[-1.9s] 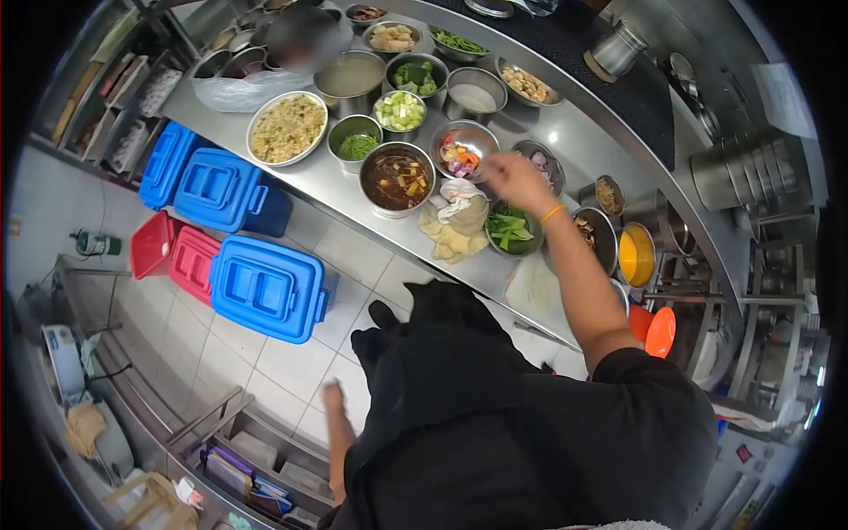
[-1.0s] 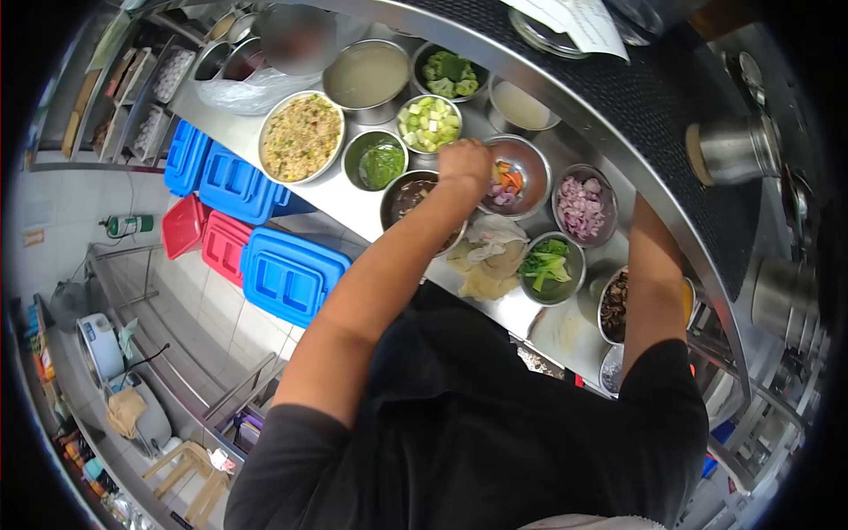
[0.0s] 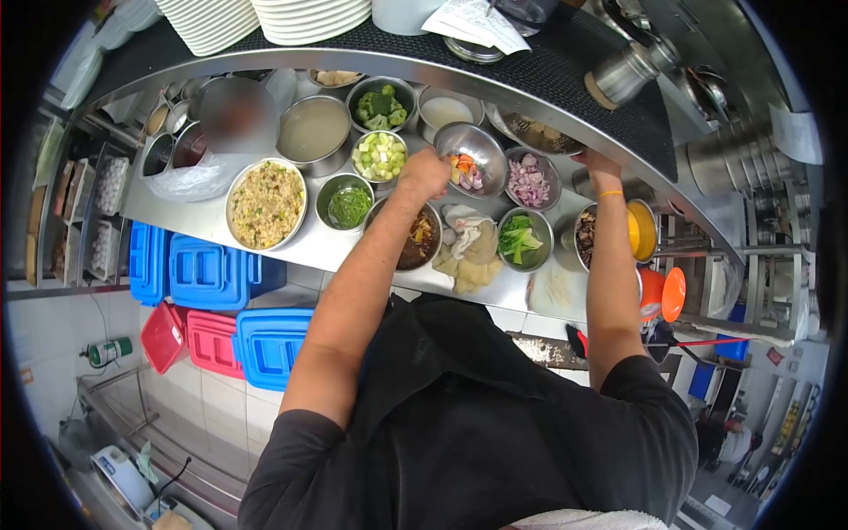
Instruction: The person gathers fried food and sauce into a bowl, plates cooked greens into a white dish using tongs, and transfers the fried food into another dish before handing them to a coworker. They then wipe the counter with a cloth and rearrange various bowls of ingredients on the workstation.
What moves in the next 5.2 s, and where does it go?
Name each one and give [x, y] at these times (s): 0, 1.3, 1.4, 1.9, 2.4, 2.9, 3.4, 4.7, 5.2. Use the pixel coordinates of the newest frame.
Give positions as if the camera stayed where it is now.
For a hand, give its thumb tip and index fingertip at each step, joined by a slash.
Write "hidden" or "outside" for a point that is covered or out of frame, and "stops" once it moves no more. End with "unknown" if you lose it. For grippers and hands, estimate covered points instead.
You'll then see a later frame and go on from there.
steel mixing bowl with vegetables and fried pieces: [469, 160] [423, 175] [405, 181] [313, 237] [274, 282] [288, 257] [318, 248] [456, 225] [467, 212]
steel colander bowl: [537, 131] [537, 171] [543, 169] [526, 108] [578, 115] [576, 124] [571, 133] hidden hidden
left hand: [445, 156]/[440, 166] [387, 202]/[390, 193] [371, 208]/[374, 199] [293, 279]/[295, 264] [267, 322]/[269, 308] [276, 300]/[277, 286] [298, 287]/[300, 271] [292, 210]/[299, 221] [135, 141]/[137, 141]
right hand: [580, 137]/[582, 131] [585, 201]/[584, 194] [584, 194]/[584, 192] [542, 131]/[545, 134] [563, 120]/[557, 120] [554, 133]/[569, 137] [571, 125]/[564, 123] [495, 228]/[487, 230] [503, 216]/[494, 214]

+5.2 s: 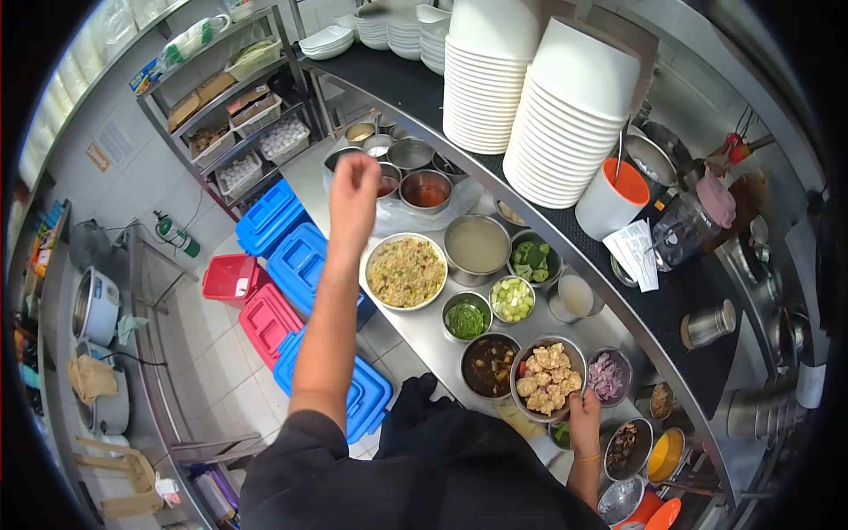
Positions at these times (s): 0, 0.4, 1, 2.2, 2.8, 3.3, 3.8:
steel mixing bowl with vegetables and fried pieces: [549, 378] [541, 378] [539, 399] [519, 355] [565, 381] [560, 361] [551, 346]
white serving dish: [375, 16] [415, 14] [426, 23] hidden [388, 19] hidden hidden
left hand: [378, 162]/[377, 162] [410, 23]/[413, 13] [418, 10]/[417, 8] [448, 391]/[465, 388] [391, 82]/[389, 67] [415, 24]/[414, 21] [406, 13]/[402, 7]
right hand: [573, 395]/[567, 390] [561, 403]/[555, 400] [551, 427]/[546, 424] [552, 377]/[550, 366] [570, 412]/[569, 397] [566, 382]/[558, 378] [557, 369]/[552, 368]

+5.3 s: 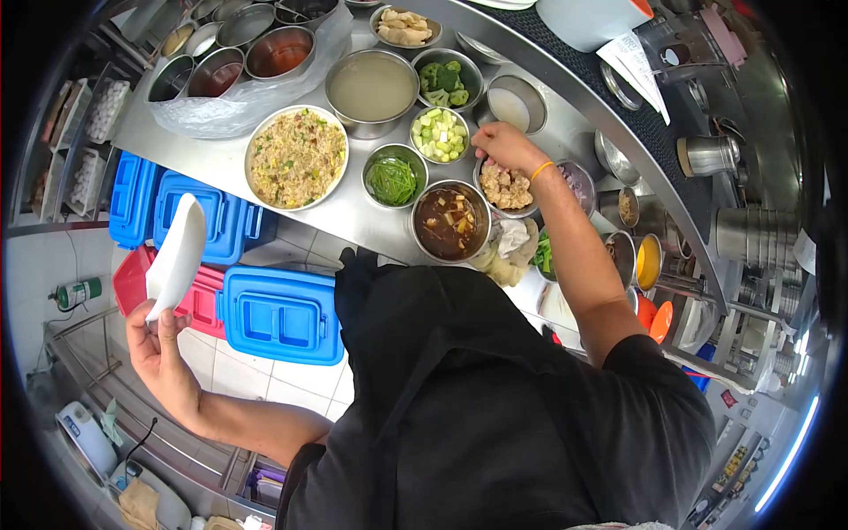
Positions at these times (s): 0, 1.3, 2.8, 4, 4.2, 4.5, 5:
white serving dish: [176, 258] [208, 222] [262, 145] [261, 149] [256, 168] [265, 154] [278, 154]
steel bowl of broccoli: [445, 81] [445, 81] [445, 81] [447, 82] [449, 80] [458, 70] [571, 94]
left hand: [164, 311]/[156, 302] [203, 276]/[193, 271] [262, 205]/[251, 198] [257, 212]/[246, 204] [252, 226]/[241, 219] [262, 210]/[253, 205] [274, 212]/[264, 207]
right hand: [473, 140]/[477, 149] [458, 61]/[461, 59] [479, 98]/[477, 98] [484, 77]/[487, 79] [481, 73]/[486, 76] [491, 59]/[498, 65] [581, 112]/[582, 109]

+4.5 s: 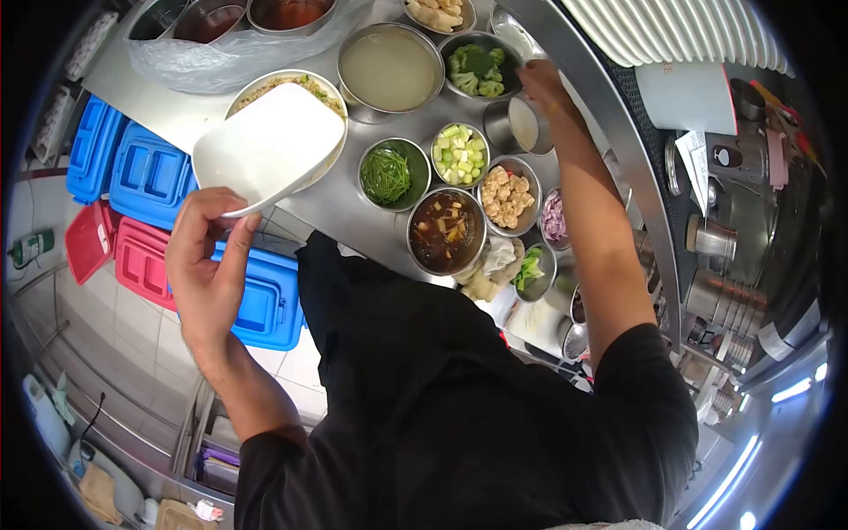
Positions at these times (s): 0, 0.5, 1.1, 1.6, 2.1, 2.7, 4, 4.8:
white serving dish: [269, 146] [290, 154] [403, 106] [517, 93] [485, 63] [446, 48] [545, 100] [545, 100]
steel bowl of broccoli: [481, 69] [585, 122] [569, 140] stops
steel bowl of pale slices: [439, 12] [439, 12] [439, 12] [439, 12] [436, 10] outside [518, 159] [525, 152]
left hand: [252, 218]/[241, 210] [272, 228]/[259, 220] [364, 177]/[360, 171] [480, 133]/[478, 121] outside outside [493, 142]/[482, 133] [492, 137]/[480, 130]
right hand: [521, 68]/[525, 76] [589, 142]/[592, 139] [558, 154]/[557, 153] [530, 125]/[497, 133] [506, 85]/[495, 96] [471, 81]/[465, 91] [549, 188]/[540, 198] [548, 183]/[540, 194]

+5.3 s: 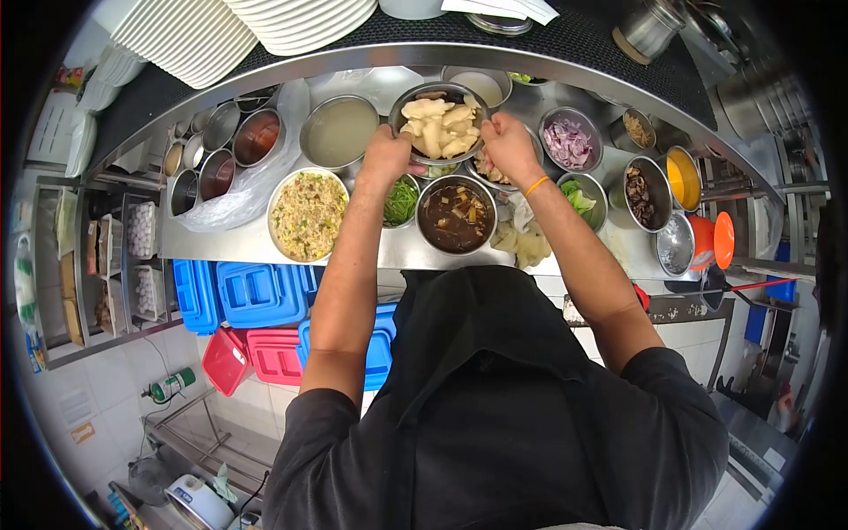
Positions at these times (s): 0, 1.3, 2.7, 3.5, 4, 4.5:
steel bowl of pale slices: [439, 125] [377, 76] [381, 83] stops
steel pot of dark sauce: [456, 215] [456, 215] [328, 66] [316, 78] stops
left hand: [407, 130]/[403, 134] [343, 54]/[339, 47] [238, 221]/[234, 218] [263, 265]/[272, 266] [250, 254]/[271, 252] [250, 250]/[276, 259]
right hand: [482, 123]/[485, 134] [496, 204]/[511, 214] [347, 54]/[350, 55] [329, 73]/[339, 79] [438, 122]/[444, 123] [446, 121]/[445, 112]

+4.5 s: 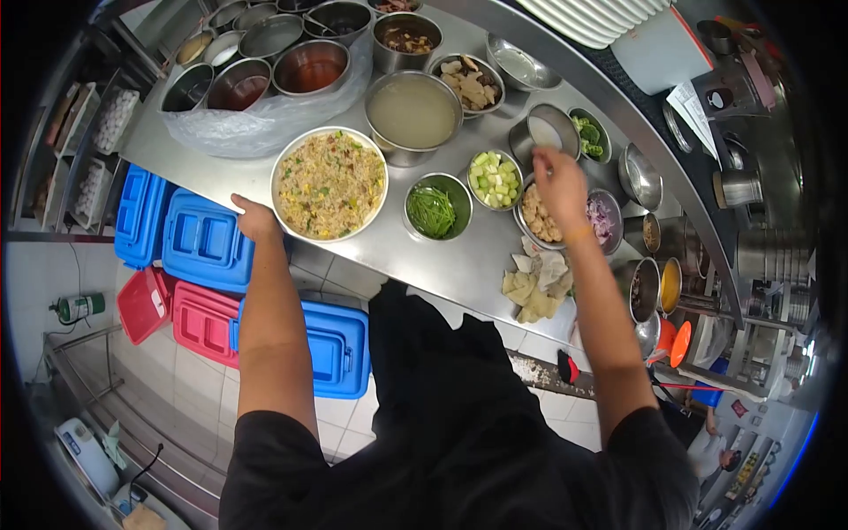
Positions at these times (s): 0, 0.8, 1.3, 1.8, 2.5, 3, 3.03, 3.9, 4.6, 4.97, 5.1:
steel mixing bowl with vegetables and fried pieces: [543, 212] [543, 212] [543, 212] [543, 212] [548, 212] [549, 213] [550, 214] [570, 78] [544, 91] stops
shallow empty steel bowl: [522, 61] [491, 37] hidden hidden hidden [497, 53] [497, 53] [497, 53] hidden hidden hidden
steel cup of white liquid: [545, 135] [545, 135] [545, 135] [545, 135] [545, 135] [545, 135] [545, 135] [545, 135] [545, 135] [543, 144] [547, 155]
right hand: [537, 161]/[538, 152] [499, 65]/[494, 62] [521, 171]/[528, 153] [526, 300]/[537, 299] [573, 203]/[568, 197] [568, 206]/[562, 199] [571, 207]/[565, 199] [590, 94]/[592, 97] [568, 108]/[569, 110] [572, 135]/[569, 120] [579, 152]/[574, 135]

